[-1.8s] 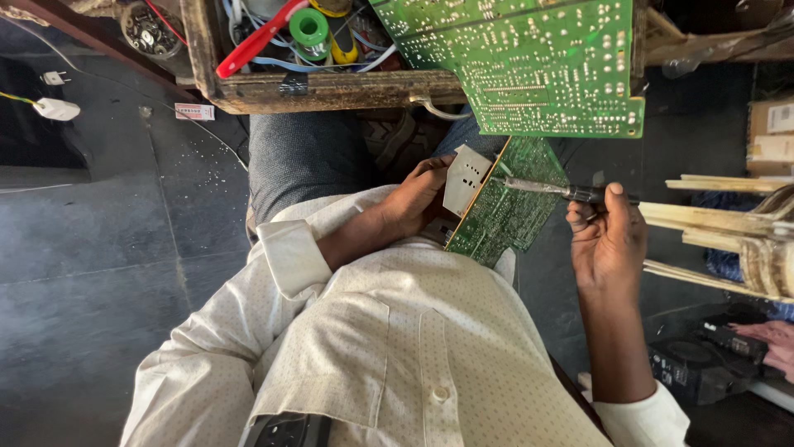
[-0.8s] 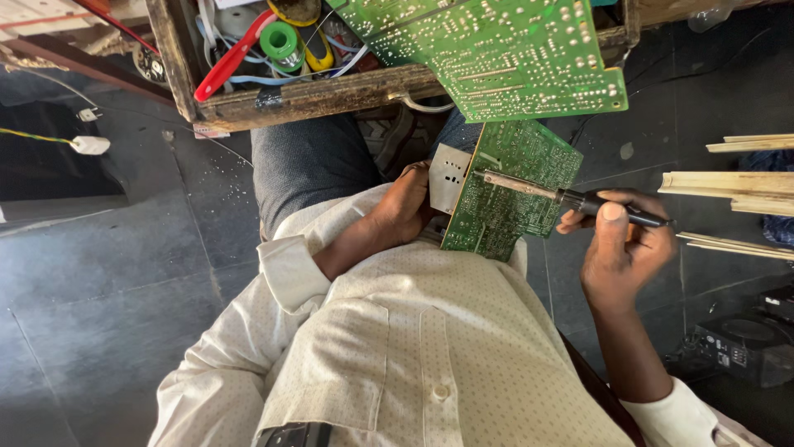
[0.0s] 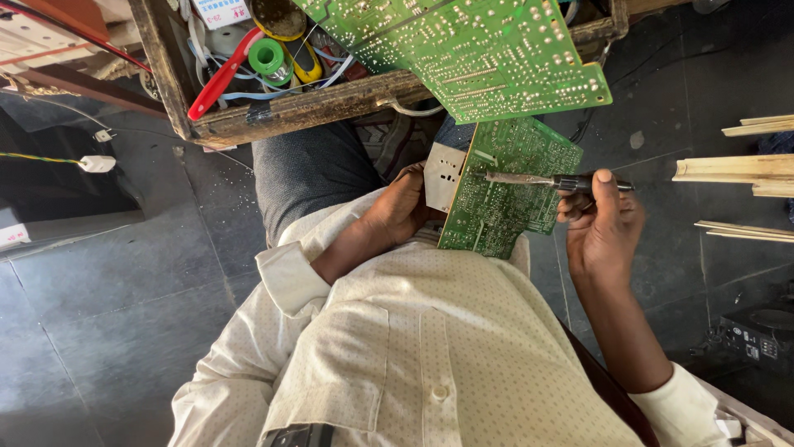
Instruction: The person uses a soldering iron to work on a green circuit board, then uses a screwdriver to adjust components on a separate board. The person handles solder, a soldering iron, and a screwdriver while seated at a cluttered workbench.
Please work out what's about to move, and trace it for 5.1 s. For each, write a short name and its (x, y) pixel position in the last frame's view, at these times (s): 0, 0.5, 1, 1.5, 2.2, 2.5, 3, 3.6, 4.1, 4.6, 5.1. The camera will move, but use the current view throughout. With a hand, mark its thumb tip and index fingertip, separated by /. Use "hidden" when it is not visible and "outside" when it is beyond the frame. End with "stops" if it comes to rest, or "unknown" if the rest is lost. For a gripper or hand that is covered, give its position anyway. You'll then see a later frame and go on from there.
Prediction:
black-handled soldering iron: (558, 181) (558, 180) (560, 180) (557, 183) (560, 189) (559, 188) (754, 98) outside (585, 175) (559, 183) (553, 175)
left hand: (433, 170)/(455, 165) (435, 171)/(453, 165) (435, 169)/(454, 165) (434, 169)/(452, 163) (435, 171)/(435, 172) (431, 174)/(434, 171) (434, 169)/(451, 158) (442, 178)/(458, 164) (431, 179)/(450, 164) stops
right hand: (602, 174)/(586, 185) (604, 173)/(582, 186) (603, 174)/(582, 191) (597, 177)/(580, 191) (604, 191)/(596, 195) (606, 189)/(596, 191) outside outside (642, 165)/(623, 183) (607, 176)/(587, 188) (593, 163)/(580, 174)

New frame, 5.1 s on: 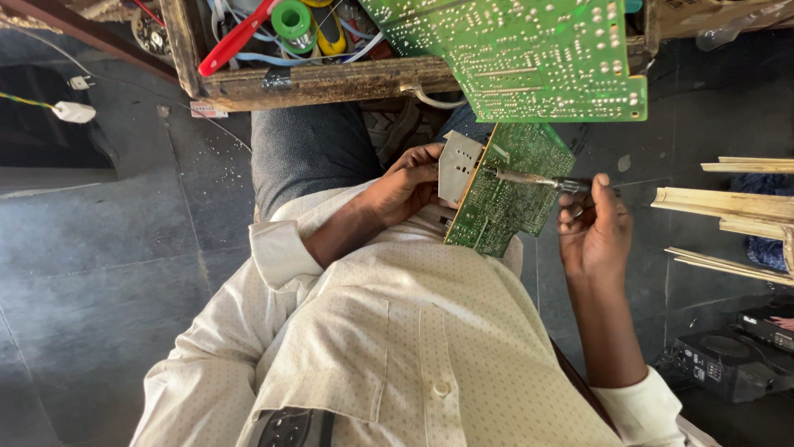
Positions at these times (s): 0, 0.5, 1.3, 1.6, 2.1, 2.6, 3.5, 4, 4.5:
black-handled soldering iron: (562, 185) (563, 176) (558, 177) (568, 195) (572, 203) (573, 197) (573, 197) (579, 193) (575, 202)
left hand: (442, 172)/(463, 158) (445, 171)/(462, 158) (444, 153)/(462, 146) (450, 160)/(464, 152) (447, 161)/(463, 150) (446, 159)/(462, 151) (439, 148)/(459, 149) (442, 153)/(461, 150) (448, 164)/(458, 153)
right hand: (604, 178)/(588, 188) (601, 164)/(592, 179) (600, 170)/(589, 184) (606, 206)/(606, 195) (601, 223)/(610, 203) (604, 213)/(604, 198) (609, 207)/(602, 200) (621, 197)/(607, 199) (609, 214)/(604, 204)

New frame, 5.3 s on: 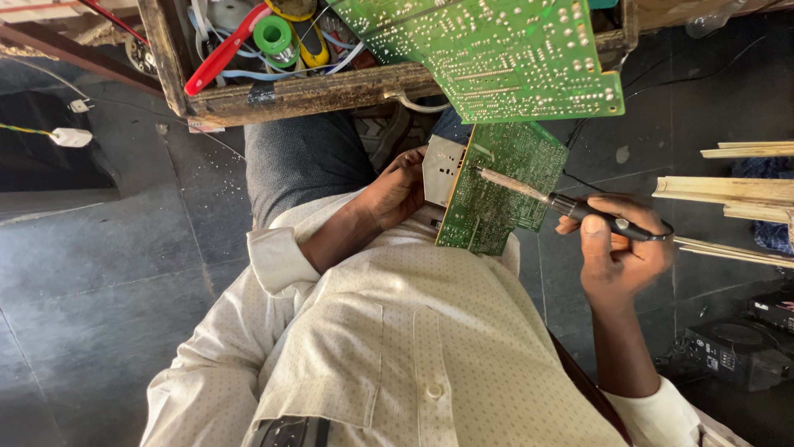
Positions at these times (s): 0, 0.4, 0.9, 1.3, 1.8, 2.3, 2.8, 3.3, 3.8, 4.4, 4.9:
black-handled soldering iron: (561, 204) (561, 209) outside outside outside hidden hidden hidden hidden hidden hidden
small green circuit board with metal heat sink: (498, 186) (509, 189) (605, 209) (620, 223) (600, 211) (580, 205) (680, 222) (600, 205) (586, 187) (593, 181) hidden
small three-legged transistor: hidden hidden hidden hidden hidden hidden (517, 213) (560, 184) (567, 185) (511, 207) (355, 225)
left hand: (432, 158)/(450, 153) (409, 154)/(450, 155) (412, 163)/(458, 166) (422, 161)/(450, 165) (427, 164)/(452, 164) (429, 178)/(446, 178) (512, 199)/(521, 204) (553, 180)/(546, 184) (553, 195)/(559, 182) (511, 214)/(517, 199) (379, 232)/(379, 217)
right hand: (590, 217)/(590, 205) (586, 217)/(595, 203) outside outside outside outside (533, 200)/(507, 197) (551, 218)/(536, 204) (546, 212)/(537, 209) (561, 155)/(557, 159) (580, 117)/(575, 113)

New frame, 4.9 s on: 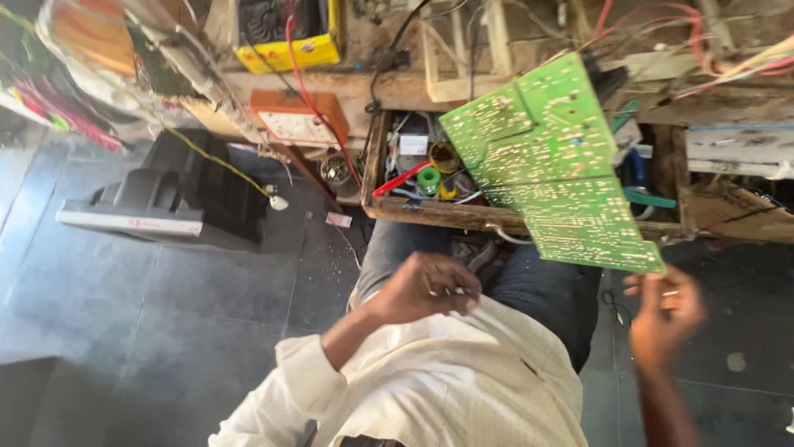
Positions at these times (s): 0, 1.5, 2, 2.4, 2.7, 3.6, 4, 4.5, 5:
small three-legged transistor: (455, 293) hidden (459, 264) (462, 267) (461, 274) (465, 289) (466, 292) stops
small round tin of soldering flux: (444, 156) (464, 287) (497, 283) (486, 294) (507, 301) (499, 312) (501, 313) stops
left hand: (471, 303)/(473, 293) (468, 297)/(461, 282) (454, 280)/(469, 250) (455, 278)/(468, 260) (458, 281)/(473, 264) (462, 293)/(451, 285) (466, 293)/(446, 288) (464, 298)/(447, 288) (464, 301)/(452, 289)
right hand: (651, 275)/(648, 271) (482, 327)/(496, 276) (482, 302)/(511, 254) (487, 306)/(478, 268) (483, 292)/(485, 282) (480, 294)/(472, 295) (478, 300)/(474, 298) (485, 298)/(476, 305) (473, 305)/(471, 309)

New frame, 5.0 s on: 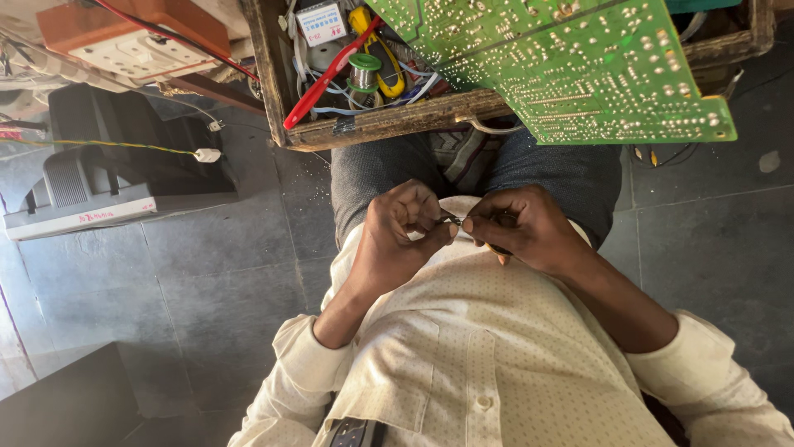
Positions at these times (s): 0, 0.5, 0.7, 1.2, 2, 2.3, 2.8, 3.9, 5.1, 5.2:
black-handled soldering iron: hidden hidden hidden hidden hidden hidden hidden outside (533, 175) (532, 176)
small three-legged transistor: (452, 220) (441, 205) (449, 211) (452, 210) (469, 220) (397, 181) (380, 149) (391, 146) (399, 155) (399, 155)
small round tin of soldering flux: (502, 232) (484, 217) (481, 220) (475, 229) (497, 244) outside hidden hidden hidden hidden
left hand: (453, 228)/(435, 219) (435, 215)/(436, 200) (447, 217)/(452, 196) (454, 215)/(453, 195) (457, 226)/(457, 207) (385, 183)/(376, 161) (367, 147)/(358, 129) (385, 135)/(387, 115) (396, 140)/(401, 119) (395, 139)/(400, 117)
right hand: (466, 226)/(466, 229) (469, 248)/(470, 182) (466, 251)/(469, 185) (466, 263)/(458, 192) (495, 275)/(475, 218) outside outside outside (587, 173)/(559, 169) (587, 172)/(558, 169)

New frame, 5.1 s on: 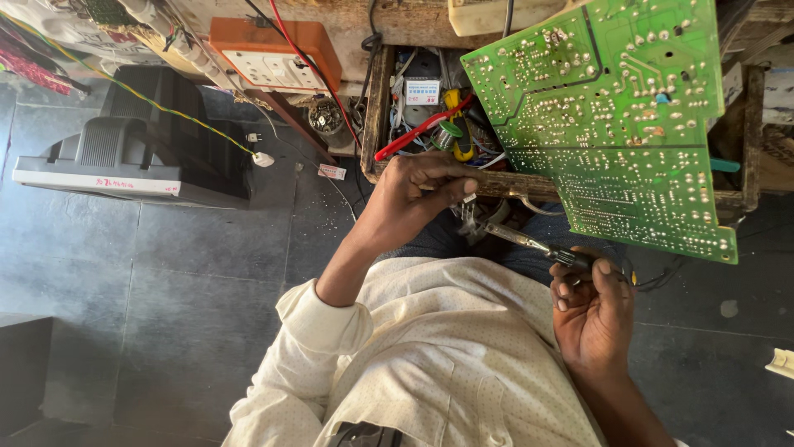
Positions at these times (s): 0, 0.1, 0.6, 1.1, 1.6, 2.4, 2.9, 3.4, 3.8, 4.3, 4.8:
black-handled soldering iron: (558, 255) (557, 254) (557, 253) (556, 250) (556, 248) (546, 249) (542, 247) (542, 247) (540, 246) (538, 247) (540, 255)
left hand: (473, 189)/(480, 174) (472, 187)/(479, 172) (471, 194)/(476, 173) (440, 199)/(467, 168) (469, 186)/(472, 170) (464, 193)/(472, 173) (468, 194)/(477, 171) (471, 187)/(473, 174) stops
right hand: (605, 266)/(582, 256) (605, 266)/(582, 256) (604, 263)/(580, 255) (603, 261)/(578, 253) (602, 260)/(577, 250) (587, 254)/(569, 249) (582, 253)/(558, 246) (581, 253)/(559, 246) (578, 250)/(557, 246) (578, 251)/(554, 246) (581, 257)/(554, 255)

